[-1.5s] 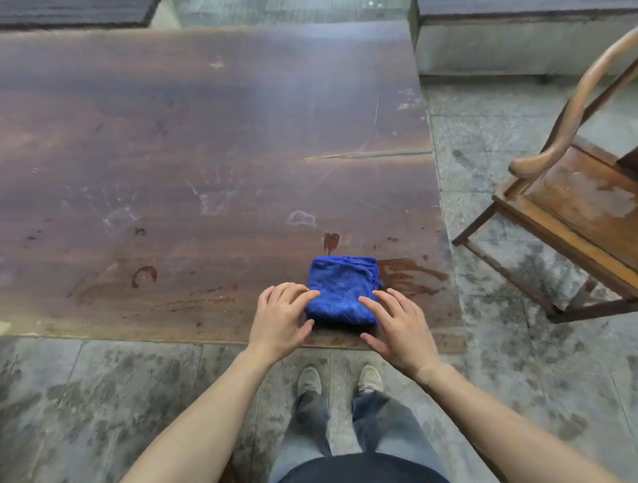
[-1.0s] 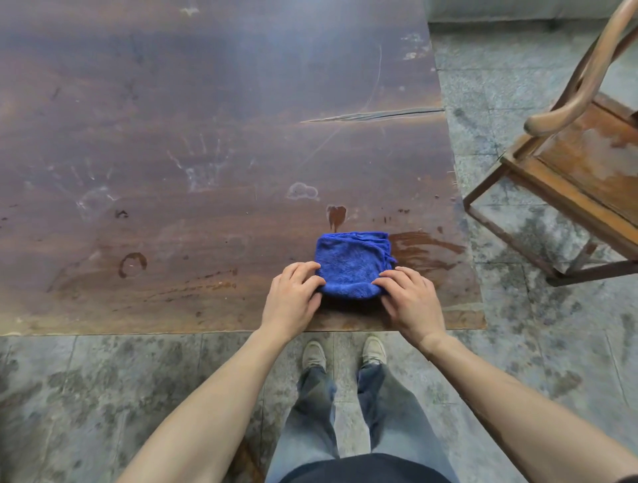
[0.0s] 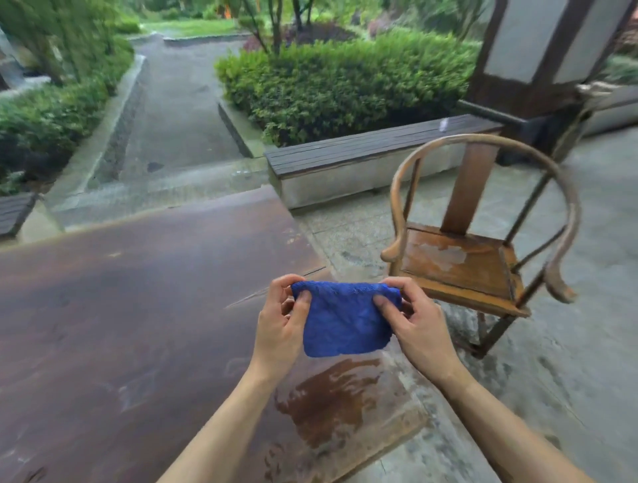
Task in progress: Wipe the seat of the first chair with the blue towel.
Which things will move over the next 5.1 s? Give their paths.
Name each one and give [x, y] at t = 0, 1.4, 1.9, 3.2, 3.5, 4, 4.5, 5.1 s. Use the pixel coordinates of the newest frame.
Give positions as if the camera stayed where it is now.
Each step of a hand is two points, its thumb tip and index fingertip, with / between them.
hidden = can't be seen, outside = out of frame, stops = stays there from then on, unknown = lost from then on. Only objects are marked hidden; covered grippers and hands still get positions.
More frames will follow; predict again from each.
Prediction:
blue towel: [346, 318] [536, 229] [506, 201] [444, 274] [443, 267] [426, 229] [423, 267] [446, 249]
left hand: [313, 292]/[317, 284] [500, 211]/[508, 201] [478, 193]/[482, 186] [444, 283]/[441, 273] [447, 278]/[446, 266] [428, 230]/[425, 223] [422, 277]/[418, 268] [457, 259]/[445, 247]
right hand: [383, 298]/[386, 289] [557, 217]/[559, 211] [521, 194]/[521, 192] [460, 266]/[464, 261] [463, 263]/[468, 258] [464, 263]/[469, 258] [464, 262]/[468, 257] [472, 257]/[478, 254]

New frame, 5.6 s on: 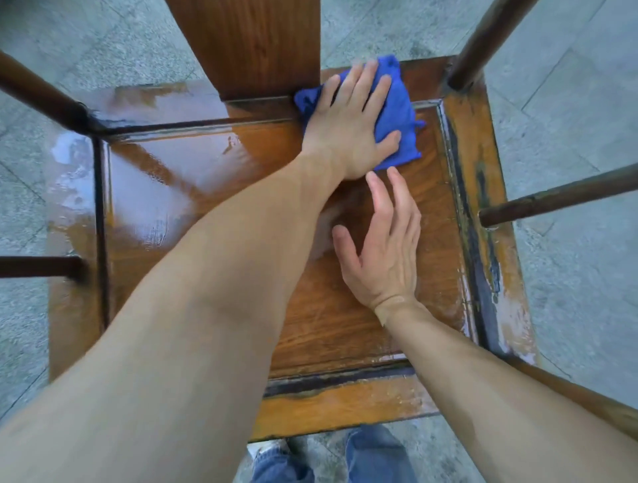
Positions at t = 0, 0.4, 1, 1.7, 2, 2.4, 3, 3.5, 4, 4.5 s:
blue towel: [364, 112] [179, 321] [370, 140] [359, 108] [181, 168] [359, 134] [342, 145] [172, 273] [370, 331] [284, 359]
left hand: [384, 141]/[372, 91] [226, 348]/[195, 296] [419, 160]/[400, 106] [367, 139]/[378, 108] [215, 194]/[189, 152] [397, 163]/[395, 128] [364, 189]/[359, 139] [241, 282]/[199, 241] [368, 373]/[376, 326] [335, 384]/[307, 331]
right hand: [345, 221]/[379, 178] [388, 237]/[413, 200] [402, 241]/[428, 207] [399, 245]/[422, 212] [399, 244]/[419, 213] [397, 246]/[418, 217] [403, 246]/[420, 228] [410, 239]/[415, 216] [402, 219]/[405, 192] [373, 329]/[378, 293]

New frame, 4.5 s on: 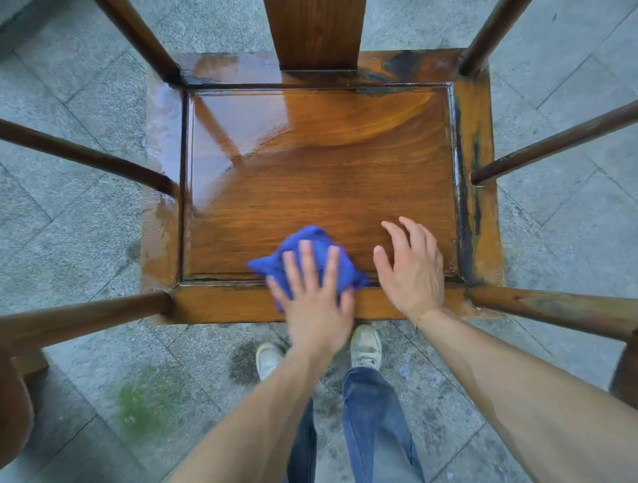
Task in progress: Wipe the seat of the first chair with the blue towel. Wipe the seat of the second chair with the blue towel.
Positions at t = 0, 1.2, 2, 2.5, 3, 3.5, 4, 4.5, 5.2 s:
blue towel: [309, 267] hidden hidden hidden hidden hidden hidden hidden outside

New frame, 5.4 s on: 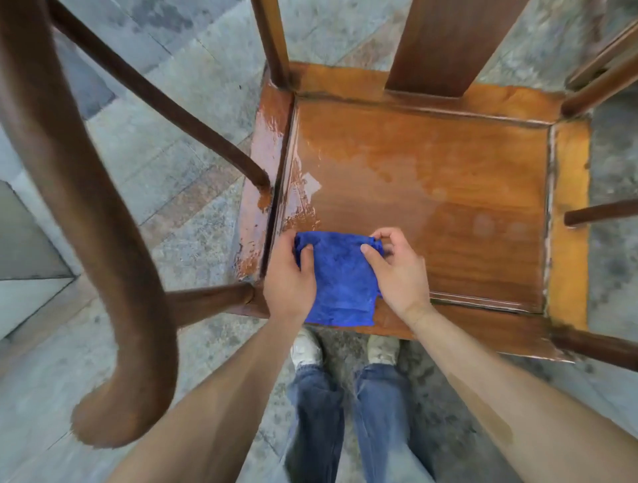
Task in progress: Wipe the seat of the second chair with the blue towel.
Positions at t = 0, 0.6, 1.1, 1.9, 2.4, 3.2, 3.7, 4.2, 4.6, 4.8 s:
blue towel: [338, 278] [334, 202] [340, 76] [347, 255] [501, 128] [447, 230] [517, 106] [322, 139] [326, 123] [409, 133]
left hand: [305, 246]/[304, 239] [358, 210]/[349, 174] [352, 60]/[340, 67] [385, 267]/[373, 234] [512, 149]/[531, 124] [479, 256]/[482, 221] [544, 118]/[543, 98] [352, 160]/[337, 128] [358, 129]/[330, 108] [435, 146]/[417, 120]
right hand: [362, 248]/[369, 241] [447, 166]/[455, 149] [449, 167]/[456, 148] [484, 224]/[499, 201] [485, 222]/[514, 195] [508, 215]/[537, 195] [506, 215]/[537, 194] [486, 222]/[507, 199] [480, 224]/[496, 201] [481, 226]/[496, 201]

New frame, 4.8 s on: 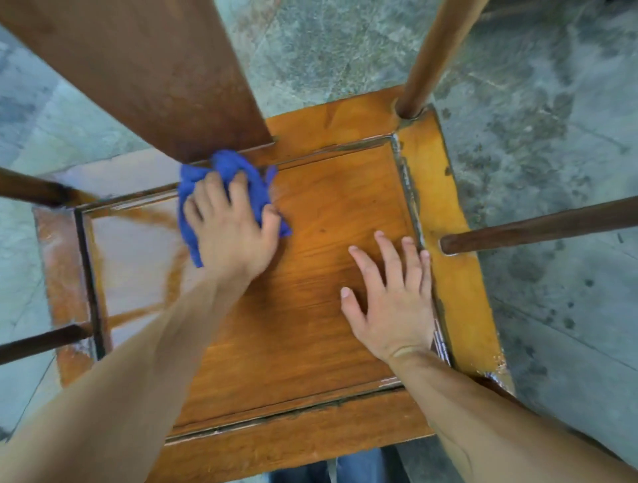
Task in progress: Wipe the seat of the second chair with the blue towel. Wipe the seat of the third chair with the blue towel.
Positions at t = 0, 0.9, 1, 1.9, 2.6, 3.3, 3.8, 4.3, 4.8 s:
blue towel: [229, 204] [96, 232] [92, 240] [426, 362] [274, 435] outside hidden hidden hidden
left hand: [266, 207]/[236, 182] [122, 238]/[111, 208] [116, 247]/[98, 218] [438, 400]/[449, 368] [244, 450]/[212, 404] outside unknown
right hand: [352, 286]/[361, 246] [352, 281]/[367, 243] [352, 280]/[366, 243] [364, 257]/[357, 244] [276, 423]/[281, 351] outside unknown

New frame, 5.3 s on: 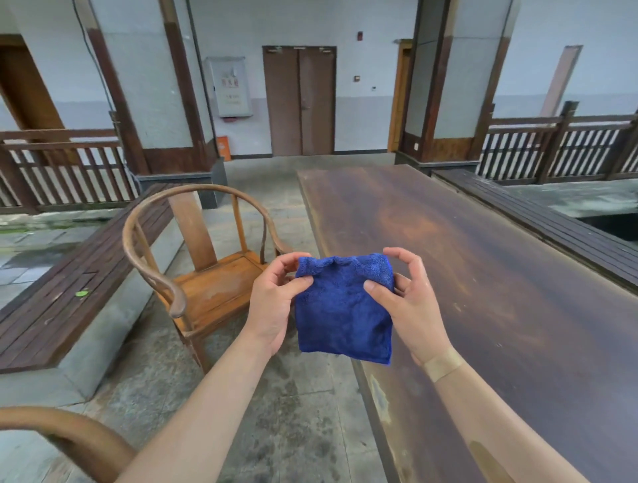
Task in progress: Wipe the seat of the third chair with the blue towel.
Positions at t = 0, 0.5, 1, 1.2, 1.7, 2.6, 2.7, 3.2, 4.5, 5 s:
blue towel: [344, 307] [234, 220] [223, 196] [209, 190] [191, 218] [218, 304] [218, 306] [195, 287] [225, 283] [233, 258]
left hand: [307, 279]/[308, 257] [214, 212]/[211, 200] [203, 188]/[200, 179] [191, 187]/[186, 178] [176, 218]/[172, 211] [220, 304]/[213, 300] [225, 306]/[218, 301] [201, 284]/[193, 281] [236, 280]/[227, 278] [236, 260]/[235, 256]
right hand: [363, 279]/[377, 250] [248, 209]/[251, 191] [230, 184]/[232, 170] [216, 180]/[216, 168] [197, 211]/[196, 202] [223, 282]/[222, 278] [224, 278]/[223, 275] [223, 280]/[221, 276] [244, 272]/[244, 267] [245, 271]/[246, 265]

